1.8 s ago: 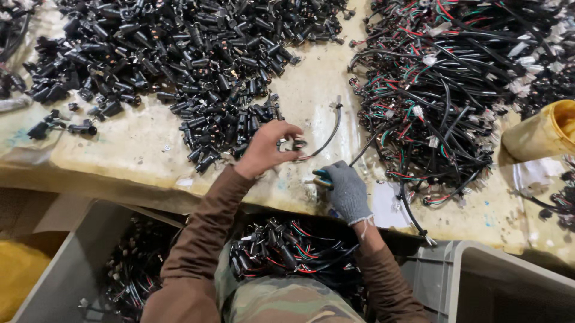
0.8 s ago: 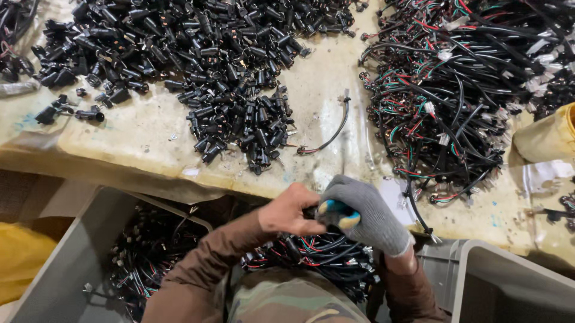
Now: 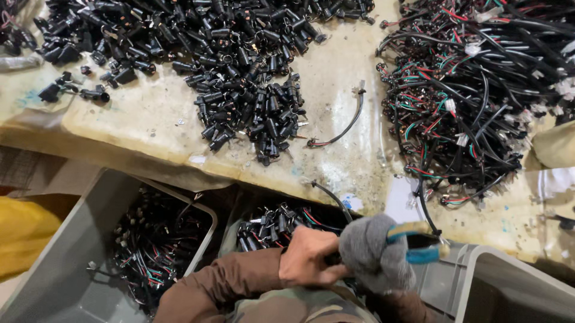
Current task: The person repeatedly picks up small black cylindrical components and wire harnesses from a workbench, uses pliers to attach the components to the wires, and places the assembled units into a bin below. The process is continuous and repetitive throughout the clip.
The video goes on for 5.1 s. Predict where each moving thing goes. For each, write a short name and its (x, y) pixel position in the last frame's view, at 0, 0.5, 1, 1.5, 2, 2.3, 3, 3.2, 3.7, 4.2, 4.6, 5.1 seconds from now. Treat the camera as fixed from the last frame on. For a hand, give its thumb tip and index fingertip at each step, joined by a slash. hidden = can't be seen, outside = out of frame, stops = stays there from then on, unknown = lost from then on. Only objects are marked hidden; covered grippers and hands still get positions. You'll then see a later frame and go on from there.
pliers with teal and yellow handles: (413, 244) (322, 137) (331, 164) (334, 170) (378, 172) (360, 186) (332, 194) (335, 194) (331, 200) (409, 196) (326, 203) (396, 219)
black cylindrical key switch: (332, 258) (286, 257) hidden hidden hidden hidden hidden hidden hidden hidden hidden hidden
black wire harness with colored leads: (338, 200) (340, 251) hidden hidden hidden hidden hidden hidden hidden hidden hidden hidden
black wire harness with colored leads: (348, 128) (352, 116) (364, 138) (364, 141) (366, 140) (350, 151) (314, 152) (307, 151) (296, 156) (365, 158) (317, 163) (335, 191)
black cylindrical key switch: hidden hidden (282, 120) (315, 176) (310, 186) (310, 180) (300, 177) (304, 175) (298, 181) (313, 188) (302, 204) (330, 249)
left hand: (351, 269)/(347, 250) (281, 281)/(312, 263) (299, 140)/(292, 132) (315, 164)/(320, 166) (313, 174)/(316, 180) (308, 169)/(313, 175) (298, 166)/(302, 169) (296, 172)/(306, 170) (292, 172)/(299, 180) (323, 199)/(327, 191) (316, 221)/(314, 204) (342, 257)/(344, 242)
right hand: (395, 254)/(376, 250) (315, 146)/(321, 133) (334, 170)/(338, 162) (334, 174)/(340, 166) (350, 171)/(363, 165) (337, 186)/(345, 179) (313, 189)/(314, 189) (318, 189)/(321, 188) (310, 197)/(316, 200) (365, 195)/(367, 192) (312, 201)/(314, 184) (397, 226)/(370, 235)

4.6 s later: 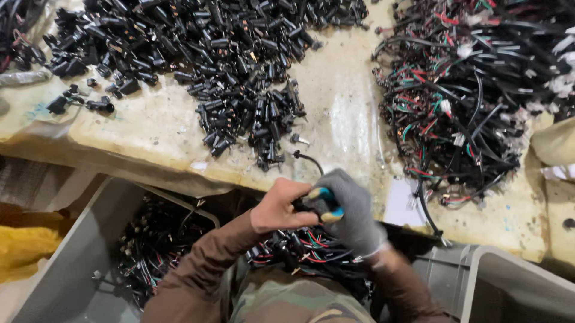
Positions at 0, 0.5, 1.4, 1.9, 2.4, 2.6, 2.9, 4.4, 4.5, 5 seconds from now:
pliers with teal and yellow handles: (325, 204) (396, 219) (505, 144) (341, 146) (338, 172) (332, 166) (342, 167) (340, 131) (308, 140) (458, 180)
black wire harness with colored leads: (316, 164) (335, 191) hidden hidden hidden hidden hidden hidden hidden hidden
black cylindrical key switch: (303, 205) (331, 250) hidden hidden hidden hidden hidden hidden hidden hidden
black cylindrical key switch: hidden hidden (268, 108) (267, 128) (291, 173) (307, 182) (313, 186) (291, 259) (287, 258) hidden
black wire harness with colored leads: hidden hidden hidden hidden (394, 148) (391, 147) (396, 150) (338, 264) (334, 256) hidden
black wire harness with colored leads: hidden hidden hidden (323, 137) (336, 148) (336, 148) (336, 148) (336, 148) (353, 144) (381, 124)
left hand: (317, 222)/(314, 206) (343, 258)/(345, 243) (296, 125)/(283, 104) (284, 126)/(278, 113) (289, 164)/(298, 166) (311, 182)/(314, 179) (326, 196)/(331, 189) (291, 276)/(313, 262) (281, 282)/(302, 260) (290, 137)/(276, 128)
right hand: (312, 202)/(313, 185) (396, 225)/(370, 235) (495, 138)/(491, 139) (335, 149)/(337, 134) (329, 173)/(340, 167) (341, 177)/(336, 159) (337, 174)/(340, 161) (320, 151)/(327, 140) (297, 148)/(308, 136) (419, 164)/(416, 164)

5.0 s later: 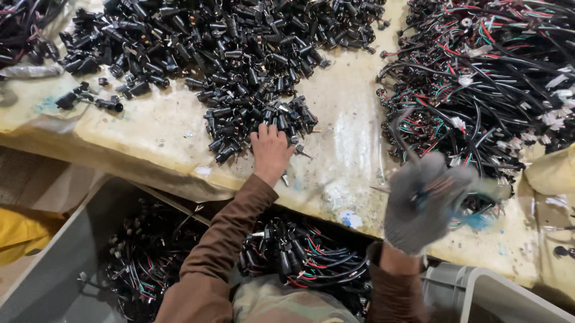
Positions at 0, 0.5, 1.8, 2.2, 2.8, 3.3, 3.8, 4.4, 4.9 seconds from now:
pliers with teal and yellow handles: (469, 205) (341, 182) (405, 230) (412, 236) (428, 161) (429, 111) (452, 172) (520, 162) (531, 148)
black wire harness with colored leads: (406, 148) (374, 151) (350, 198) (351, 208) (351, 295) (344, 278) hidden hidden hidden
black cylindrical key switch: (272, 136) (313, 189) (333, 256) (335, 267) (291, 272) hidden hidden hidden hidden
left hand: (296, 148)/(283, 138) (309, 184)/(320, 177) (342, 260)/(342, 244) (343, 277)/(343, 257) (294, 287)/(314, 279) (293, 292)/(321, 270) (293, 286)/(320, 260) (289, 288)/(313, 256) (295, 191)/(311, 175)
right hand: (431, 187)/(428, 186) (345, 186)/(342, 173) (435, 247)/(386, 237) (443, 249)/(393, 251) (411, 151)/(413, 156) (416, 113)/(435, 117) (442, 166)/(465, 168) (496, 152)/(502, 158) (498, 144)/(495, 148)

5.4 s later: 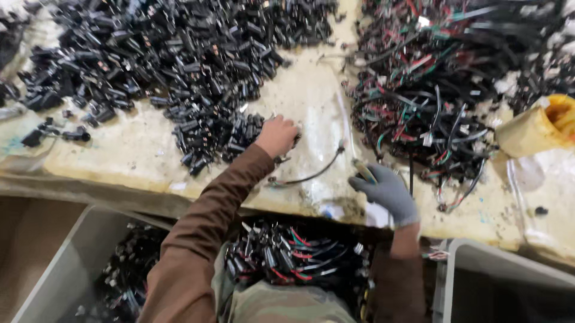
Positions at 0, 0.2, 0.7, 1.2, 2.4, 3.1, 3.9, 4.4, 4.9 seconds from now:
pliers with teal and yellow handles: (365, 172) (366, 144) (393, 197) (449, 184) (349, 195) (334, 189) (376, 215) (360, 195) (353, 168)
black cylindrical key switch: (289, 133) (291, 120) (246, 186) (277, 225) (279, 213) (295, 221) (317, 255) (285, 272) hidden
black wire harness with colored leads: (415, 235) (425, 230) (399, 183) (423, 165) (320, 197) (353, 160) (314, 202) (331, 255) hidden
left hand: (290, 136)/(293, 132) (297, 128)/(295, 120) (237, 184)/(247, 170) (273, 218)/(280, 225) (279, 208)/(289, 211) (311, 234)/(314, 219) (325, 262)/(323, 245) (290, 288)/(307, 278) (253, 183)/(240, 178)
right hand: (353, 180)/(361, 176) (351, 155)/(359, 150) (388, 201)/(402, 199) (407, 180)/(411, 187) (337, 188)/(338, 183) (319, 186)/(326, 182) (398, 226)/(365, 237) (319, 209)/(330, 203) (326, 167)/(325, 167)

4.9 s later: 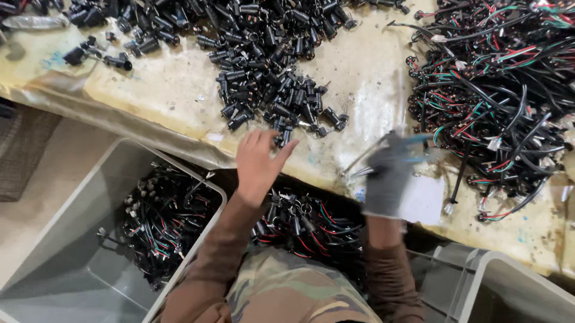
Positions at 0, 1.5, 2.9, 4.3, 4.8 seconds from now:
pliers with teal and yellow handles: (409, 150) (352, 199) (421, 217) (441, 103) (365, 153)
black wire harness with colored leads: (367, 153) (347, 151) (351, 184) hidden hidden
black cylindrical key switch: (282, 138) (333, 205) (351, 244) hidden hidden
black cylindrical key switch: hidden hidden (341, 118) (333, 120) (333, 158)
black wire harness with colored leads: hidden hidden hidden (397, 161) (415, 142)
left hand: (293, 147)/(279, 139) (341, 228)/(341, 218) (352, 248)/(353, 234) (330, 129)/(332, 113) (328, 155)/(339, 148)
right hand: (377, 143)/(375, 143) (334, 197)/(340, 191) (438, 221)/(406, 227) (411, 122)/(420, 114) (361, 162)/(367, 151)

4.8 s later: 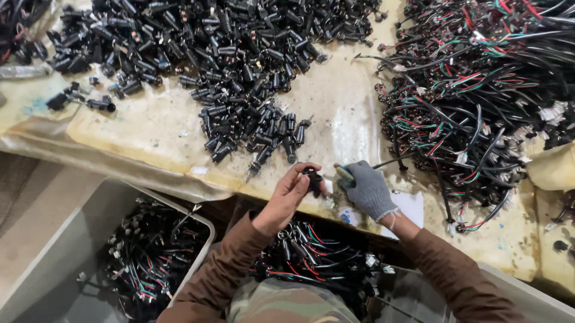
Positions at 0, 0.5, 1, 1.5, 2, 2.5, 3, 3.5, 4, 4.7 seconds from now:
pliers with teal and yellow handles: (344, 175) (373, 145) (338, 223) (398, 228) (410, 175) (379, 165) (338, 178) (360, 172) (356, 197) (343, 221)
black cylindrical key switch: (313, 180) (316, 201) (309, 226) (335, 258) (298, 266) hidden hidden hidden hidden hidden
black wire harness with colored leads: (388, 162) (361, 182) (306, 183) (326, 206) (332, 245) hidden hidden hidden hidden hidden
black wire harness with colored leads: hidden hidden hidden hidden hidden (356, 188) (385, 158) (390, 160) (365, 165) (326, 179)
black cylindrical key switch: hidden hidden hidden hidden hidden hidden (312, 135) (323, 204) (309, 202) (308, 224)
left hand: (308, 178)/(319, 171) (318, 194)/(325, 194) (318, 241)/(320, 227) (338, 265)/(341, 247) (309, 278)/(318, 267) (306, 205)/(308, 190) (317, 146)/(309, 135) (323, 221)/(333, 203) (312, 190)/(318, 194) (323, 235)/(320, 220)
right hand: (342, 183)/(346, 172) (363, 147)/(364, 147) (323, 231)/(322, 219) (419, 232)/(383, 234) (384, 165)/(395, 160) (370, 158)/(375, 157) (337, 185)/(342, 172) (353, 170)/(356, 167) (338, 196)/(344, 190) (328, 217)/(339, 212)

